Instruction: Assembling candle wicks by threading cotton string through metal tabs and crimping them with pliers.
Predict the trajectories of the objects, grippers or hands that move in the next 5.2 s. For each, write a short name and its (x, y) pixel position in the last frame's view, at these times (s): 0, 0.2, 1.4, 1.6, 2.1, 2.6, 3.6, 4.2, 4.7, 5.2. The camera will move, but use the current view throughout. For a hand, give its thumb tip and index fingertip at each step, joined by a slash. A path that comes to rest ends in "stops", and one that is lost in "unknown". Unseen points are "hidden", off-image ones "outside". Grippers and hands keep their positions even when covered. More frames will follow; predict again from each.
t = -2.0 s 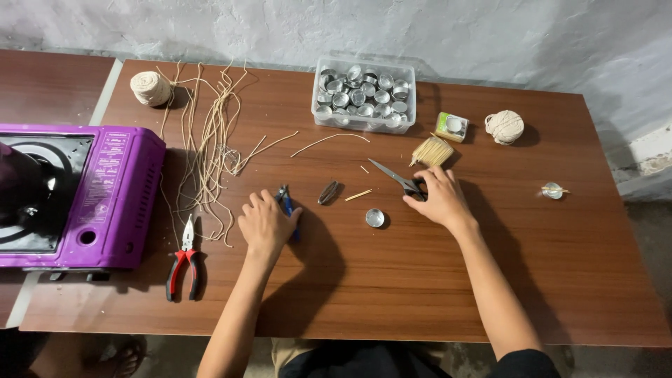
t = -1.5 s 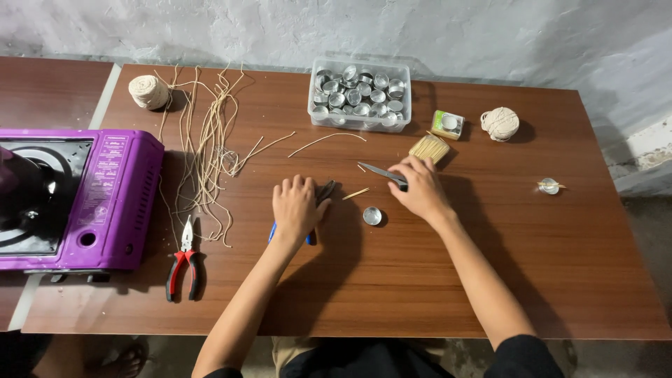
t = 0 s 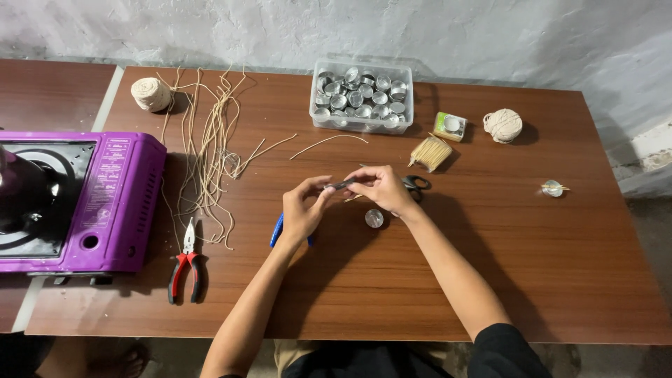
blue-handled cutters: (281, 224) (281, 224) (281, 224) (281, 224) (281, 224) (281, 224) (295, 224) (349, 224) (361, 216) (361, 219)
small dark metal clipper: (338, 186) (339, 185) (337, 198) (336, 199) (339, 208) (328, 206) (264, 193) (284, 179) (314, 189) (314, 194)
left hand: (333, 190)/(330, 177) (332, 188)/(330, 179) (343, 194)/(338, 180) (341, 196)/(339, 182) (348, 204)/(351, 195) (343, 202)/(347, 194) (276, 188)/(275, 179) (298, 177)/(289, 166) (331, 191)/(326, 180) (330, 194)/(328, 185)
right hand: (348, 187)/(343, 178) (347, 189)/(344, 179) (343, 195)/(342, 189) (349, 189)/(347, 187) (361, 185)/(360, 185) (360, 190)/(363, 189) (299, 253)/(292, 215) (363, 227)/(343, 224) (365, 222)/(351, 220) (363, 224)/(355, 225)

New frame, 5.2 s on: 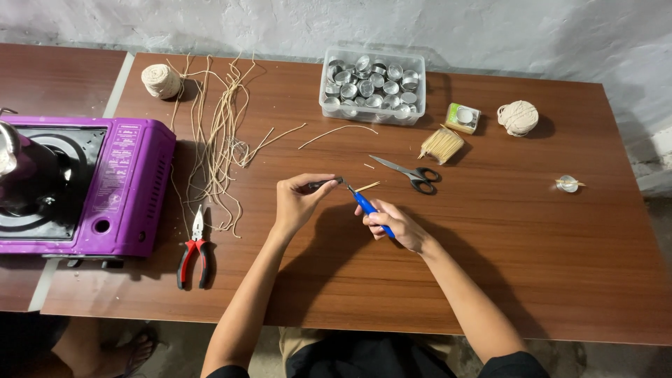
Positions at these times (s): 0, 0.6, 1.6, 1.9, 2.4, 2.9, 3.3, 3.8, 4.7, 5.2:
blue-handled cutters: (370, 209) (369, 208) (368, 207) (369, 206) (369, 207) (365, 205) (363, 205) (361, 206) (362, 203) (396, 192)
small dark metal clipper: (321, 184) (321, 187) (323, 187) (323, 186) (323, 186) (321, 188) (320, 188) (320, 189) (320, 184) (301, 180)
left hand: (338, 184)/(336, 176) (340, 186)/(338, 178) (339, 186)/(340, 180) (340, 187)/(340, 181) (341, 186)/(341, 182) (340, 186)/(341, 180) (338, 187)/(339, 180) (339, 186)/(338, 180) (332, 183)/(332, 176) (309, 179)/(301, 175)
right hand: (370, 215)/(362, 216) (373, 215)/(362, 216) (370, 214)/(362, 220) (371, 214)/(367, 222) (370, 212)/(368, 222) (366, 211)/(364, 220) (365, 210)/(357, 215) (365, 210)/(354, 216) (366, 210)/(359, 215) (390, 205)/(386, 181)

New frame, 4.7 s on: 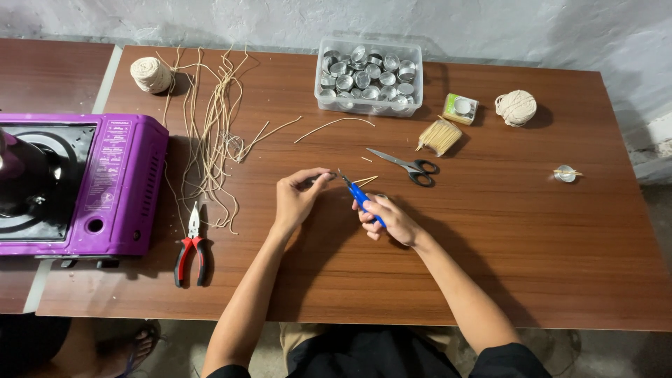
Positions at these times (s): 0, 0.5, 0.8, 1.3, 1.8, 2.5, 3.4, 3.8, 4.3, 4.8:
blue-handled cutters: (361, 197) (396, 186) (393, 184) (314, 203) (274, 210) stops
small dark metal clipper: (317, 178) (298, 174) stops
pair of toothpicks: (364, 181) (364, 181) (364, 181) (364, 181) (361, 183) (370, 176) (371, 182) (367, 181) (364, 181) (351, 173)
left hand: (330, 177)/(330, 170) (306, 173)/(298, 169) (330, 179)/(324, 168) (329, 199)/(328, 204) (285, 208)/(263, 200) (322, 190)/(312, 175) (367, 175)/(364, 170) (365, 176)/(363, 172) (364, 177)/(362, 173) (352, 172)/(343, 155)
right hand: (365, 203)/(357, 209) (389, 199)/(384, 174) (385, 189)/(379, 181) (356, 213)/(352, 200) (366, 184)/(370, 180) (373, 185)/(377, 177) (368, 178)/(368, 174) (367, 182)/(366, 175) (365, 181)/(365, 176) (370, 163)/(371, 160)

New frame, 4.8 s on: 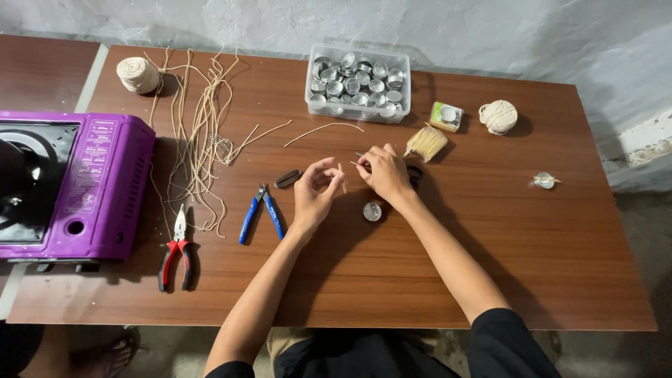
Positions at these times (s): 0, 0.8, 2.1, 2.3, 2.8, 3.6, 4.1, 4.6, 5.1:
pair of toothpicks: (342, 177) (346, 180) (346, 181) (352, 185) (352, 188) (350, 187) (349, 184) (347, 182) (324, 168)
short piece of wick: (355, 164) (357, 172) (358, 187) (359, 187) (355, 177) hidden hidden hidden hidden
left hand: (344, 176)/(334, 159) (349, 179)/(340, 163) (349, 179)/(340, 158) (354, 186)/(351, 168) (358, 183)/(356, 172) (356, 181)/(352, 173) (352, 181)/(350, 174) (351, 182)/(350, 176) (327, 167)/(327, 161)
right hand: (360, 167)/(362, 165) (359, 178)/(358, 167) (364, 180)/(371, 177) (364, 180)/(370, 179) (358, 175)/(357, 174) (357, 174)/(357, 161) (356, 173)/(354, 156) (349, 174)/(357, 152) (355, 177)/(352, 171)

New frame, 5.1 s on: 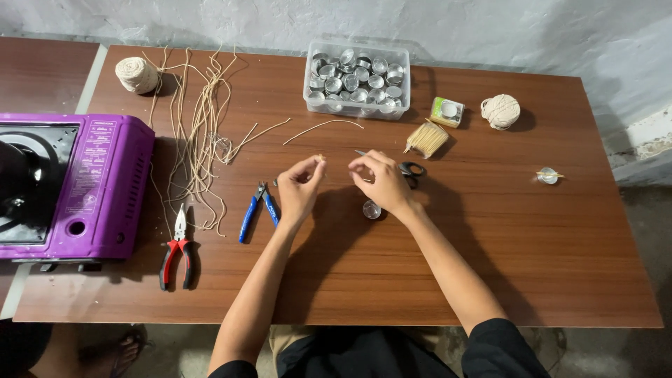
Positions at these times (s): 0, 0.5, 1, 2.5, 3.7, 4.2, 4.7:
pair of toothpicks: (321, 166) (319, 164) (321, 169) (337, 178) (349, 178) (346, 189) (344, 189)
left hand: (325, 165)/(324, 158) (322, 164)/(320, 158) (320, 164)/(319, 159) (342, 173)/(341, 170) (350, 181)/(350, 174) (350, 184)/(350, 179) (347, 182)/(351, 182)
right hand: (353, 174)/(350, 168) (347, 201)/(354, 196) (354, 192)/(363, 191) (364, 174)/(369, 173) (353, 179)/(353, 181) (350, 182)/(348, 176) (350, 180)/(347, 177)

